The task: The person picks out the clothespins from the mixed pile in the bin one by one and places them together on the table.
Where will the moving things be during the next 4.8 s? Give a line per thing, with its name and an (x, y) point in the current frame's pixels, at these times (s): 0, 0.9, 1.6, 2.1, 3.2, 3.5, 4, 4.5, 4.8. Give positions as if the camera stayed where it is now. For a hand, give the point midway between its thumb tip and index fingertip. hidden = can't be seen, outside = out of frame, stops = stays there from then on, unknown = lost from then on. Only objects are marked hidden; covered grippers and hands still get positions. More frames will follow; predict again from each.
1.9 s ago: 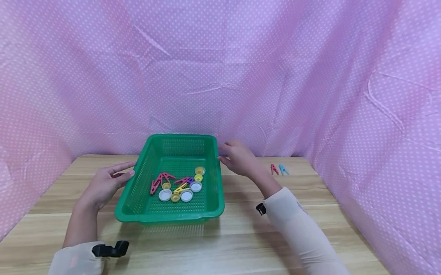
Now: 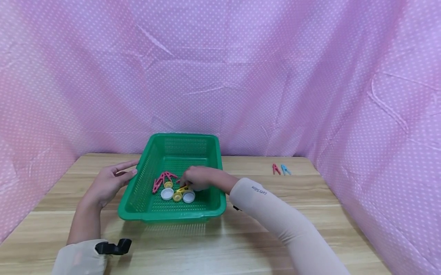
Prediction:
yellow clothespin: (183, 189) (186, 191) (183, 188) (184, 182) (205, 157) (219, 152) (240, 152) (251, 152) (255, 154)
right hand: (181, 188) (184, 196) (182, 191) (180, 185) (203, 160) (217, 155) (236, 155) (248, 155) (253, 156)

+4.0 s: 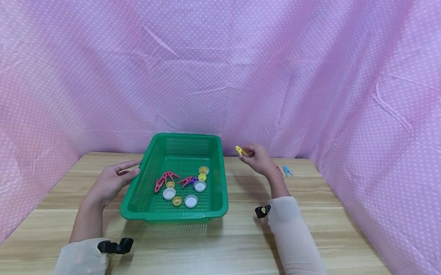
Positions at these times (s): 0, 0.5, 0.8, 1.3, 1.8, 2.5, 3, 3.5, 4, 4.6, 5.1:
yellow clothespin: (242, 152) (252, 152) (257, 154) (265, 158) (268, 162) (267, 166) stops
right hand: (238, 155) (250, 155) (255, 156) (263, 160) (266, 165) (266, 170) (267, 171) (266, 173) (266, 172) (267, 166) (264, 155)

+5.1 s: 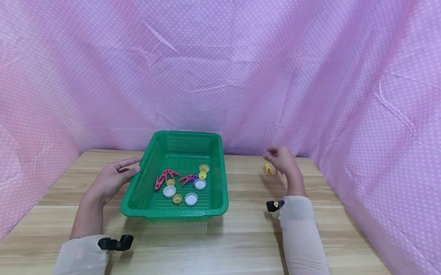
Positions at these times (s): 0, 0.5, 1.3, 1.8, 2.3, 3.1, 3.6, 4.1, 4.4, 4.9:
pinkish-red clothespin: (187, 180) (187, 180) (187, 180) (187, 180) (187, 180) (187, 180) (187, 180) (185, 184) (185, 183) (184, 189)
right hand: (265, 154) (243, 150) (201, 163) (191, 174) (187, 178) (186, 183) (183, 187) stops

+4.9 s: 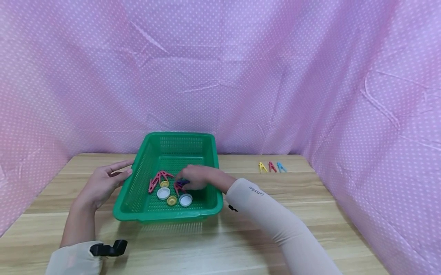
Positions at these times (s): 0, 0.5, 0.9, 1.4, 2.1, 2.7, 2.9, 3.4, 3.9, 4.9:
purple clothespin: (183, 183) (183, 182) (182, 183) (181, 182) (180, 175) (191, 157) (197, 153) (217, 148) (230, 151) (249, 160)
right hand: (175, 188) (176, 187) (177, 188) (177, 185) (177, 179) (187, 161) (194, 156) (212, 151) (226, 152) (246, 164)

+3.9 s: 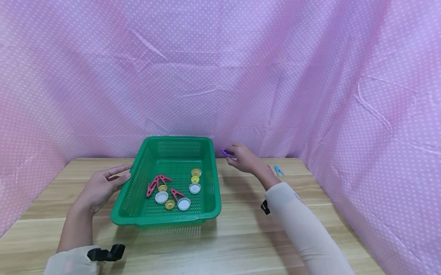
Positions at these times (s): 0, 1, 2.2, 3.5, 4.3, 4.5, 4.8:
purple clothespin: (227, 154) (247, 163) (250, 172) stops
right hand: (224, 155) (244, 167) (250, 169) (245, 168) (210, 157) (199, 160) (184, 171)

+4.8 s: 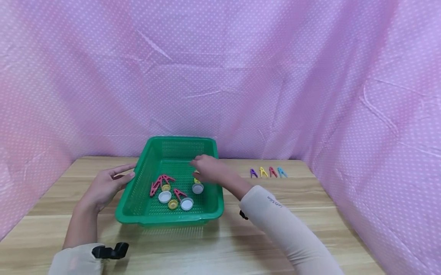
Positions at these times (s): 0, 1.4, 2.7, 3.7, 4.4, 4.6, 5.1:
pinkish-red clothespin: (179, 194) (178, 193) (178, 191) (185, 174) (212, 156) (221, 155) (245, 156)
right hand: (188, 172) (172, 196) (173, 196) (181, 178) (210, 161) (218, 159) (242, 160)

